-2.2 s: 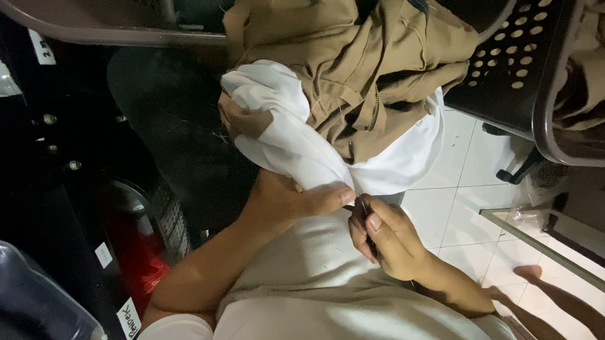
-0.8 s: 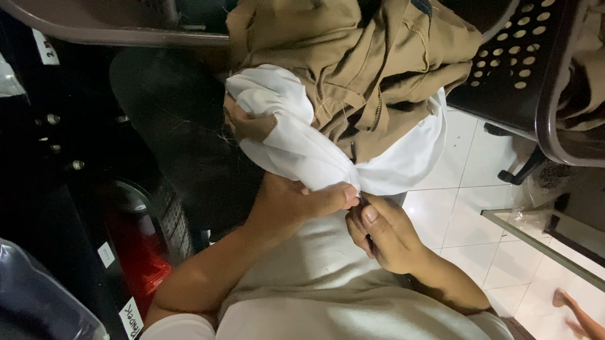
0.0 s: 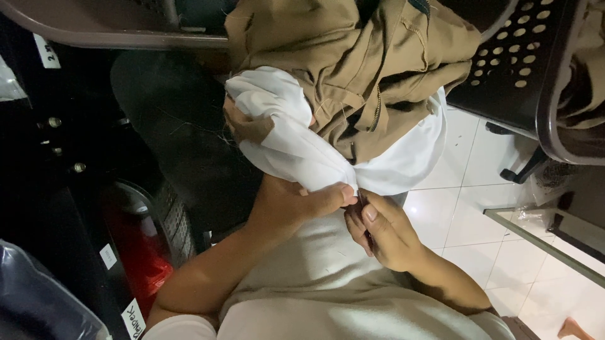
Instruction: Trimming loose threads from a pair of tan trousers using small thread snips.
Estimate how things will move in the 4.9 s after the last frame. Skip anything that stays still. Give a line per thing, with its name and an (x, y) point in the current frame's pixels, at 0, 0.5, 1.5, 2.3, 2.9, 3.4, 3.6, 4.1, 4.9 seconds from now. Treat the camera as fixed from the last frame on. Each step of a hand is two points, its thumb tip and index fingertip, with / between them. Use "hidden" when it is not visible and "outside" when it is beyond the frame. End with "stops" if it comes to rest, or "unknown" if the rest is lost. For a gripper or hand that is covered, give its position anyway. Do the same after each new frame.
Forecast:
small black thread snips: (363, 213) (365, 212) (365, 209) (370, 208) (368, 208) (370, 206) stops
left hand: (343, 199)/(336, 168) (344, 200)/(332, 160) (346, 198)/(338, 171) (347, 197)/(331, 148) (348, 199)/(339, 162) (348, 197)/(338, 170) (349, 199)/(345, 180) (350, 198)/(332, 151) (345, 205)/(339, 175)
right hand: (368, 204)/(362, 235) (370, 200)/(362, 230) (371, 196)/(363, 225) (375, 198)/(367, 224) (374, 197)/(365, 222) (374, 194)/(364, 220) (374, 190)/(365, 219) (375, 193)/(369, 217) (375, 190)/(371, 218)

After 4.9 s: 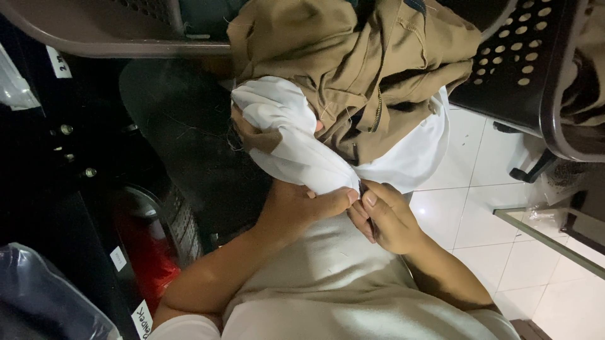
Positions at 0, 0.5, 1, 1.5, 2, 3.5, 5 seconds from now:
left hand: (341, 206)/(334, 176) (344, 201)/(338, 175) (340, 200)/(325, 156) (343, 199)/(339, 187) (344, 199)/(333, 187) (339, 200)/(332, 178) (343, 195)/(335, 166)
right hand: (369, 191)/(367, 218) (367, 188)/(366, 216) (366, 190)/(364, 218) (365, 190)/(363, 217) (366, 182)/(363, 212) (359, 181)/(361, 209) (369, 190)/(362, 214)

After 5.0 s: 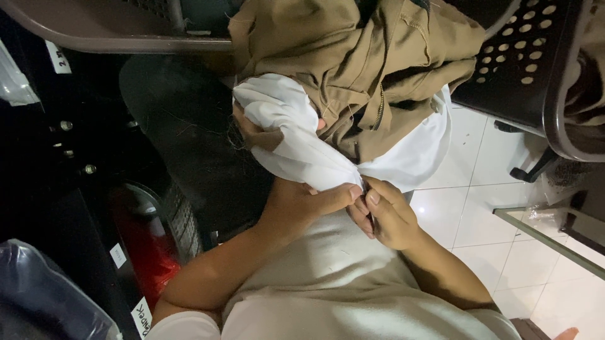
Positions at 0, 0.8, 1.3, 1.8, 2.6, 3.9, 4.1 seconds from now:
tan trousers with white pocket linings: (343, 91) (343, 90) (343, 89) (343, 89) (344, 89) (337, 87) (331, 89)
small black thread snips: (369, 202) (371, 204) (369, 205) (367, 204) (367, 204) (391, 203) (398, 204)
left hand: (347, 194)/(339, 164) (346, 192)/(343, 178) (346, 187)/(342, 167) (346, 188)/(330, 141) (345, 189)/(325, 134) (280, 151)/(308, 120) (273, 158)/(297, 122)
right hand: (373, 190)/(366, 214) (376, 194)/(369, 218) (374, 194)/(366, 220) (371, 193)/(366, 221) (372, 192)/(366, 219) (367, 203)/(366, 210) (377, 205)/(375, 211)

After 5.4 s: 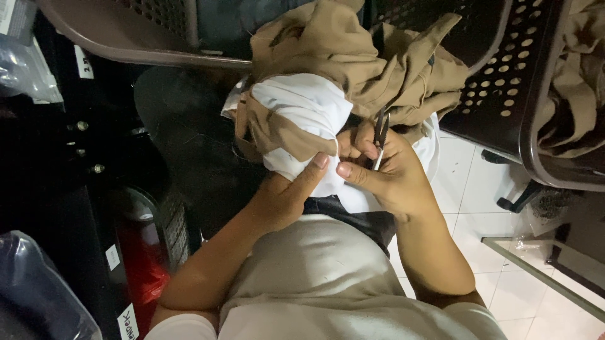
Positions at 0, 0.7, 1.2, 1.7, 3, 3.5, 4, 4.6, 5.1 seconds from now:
small black thread snips: (380, 140) (408, 147) (392, 146) (397, 163) (362, 209) (361, 208) stops
left hand: (320, 162)/(334, 155) (335, 169)/(321, 136) (334, 184)/(321, 139) (340, 191)/(329, 151) (340, 195)/(331, 157) (344, 192)/(331, 156) (345, 189)/(330, 155) (344, 190)/(328, 152) (346, 193)/(331, 158)
right hand: (336, 162)/(376, 159) (358, 144)/(393, 168) (350, 157)/(383, 169) (352, 170)/(386, 180) (365, 204)/(355, 225) (365, 197)/(360, 223) (367, 197)/(359, 222) (366, 193)/(358, 220) (364, 189)/(358, 218)

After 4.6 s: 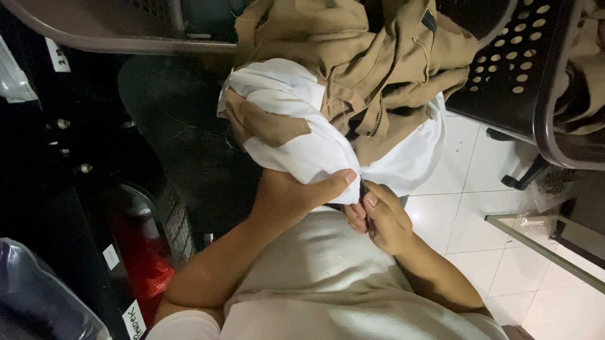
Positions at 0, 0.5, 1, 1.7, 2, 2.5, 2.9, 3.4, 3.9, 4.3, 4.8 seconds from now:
small black thread snips: (364, 200) (365, 200) (364, 200) (365, 197) (365, 196) (373, 187) (363, 193) (362, 191) (359, 184) (357, 176) (359, 176)
right hand: (367, 190)/(359, 217) (366, 186)/(360, 215) (366, 187)/(360, 213) (369, 184)/(361, 210) (370, 183)/(357, 209) (390, 183)/(361, 178) (373, 185)/(348, 192) (370, 181)/(348, 194) (364, 179)/(348, 196) (364, 179)/(347, 193) (367, 176)/(349, 192)

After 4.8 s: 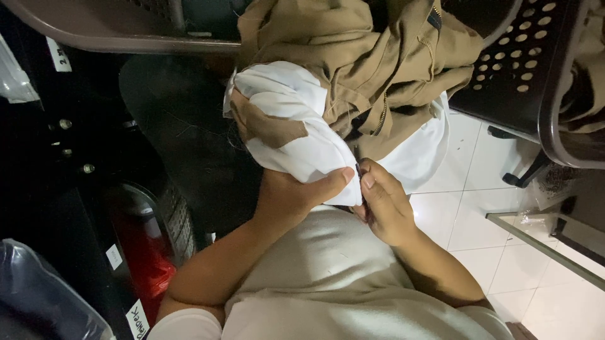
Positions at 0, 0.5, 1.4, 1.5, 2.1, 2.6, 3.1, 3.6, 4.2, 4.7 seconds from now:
left hand: (344, 183)/(329, 150) (344, 184)/(333, 153) (342, 173)/(332, 153) (344, 172)/(329, 151) (342, 176)/(332, 156) (341, 182)/(332, 158) (340, 175)/(328, 161) (340, 179)/(333, 166) (341, 185)/(330, 164) (338, 177)/(328, 158)

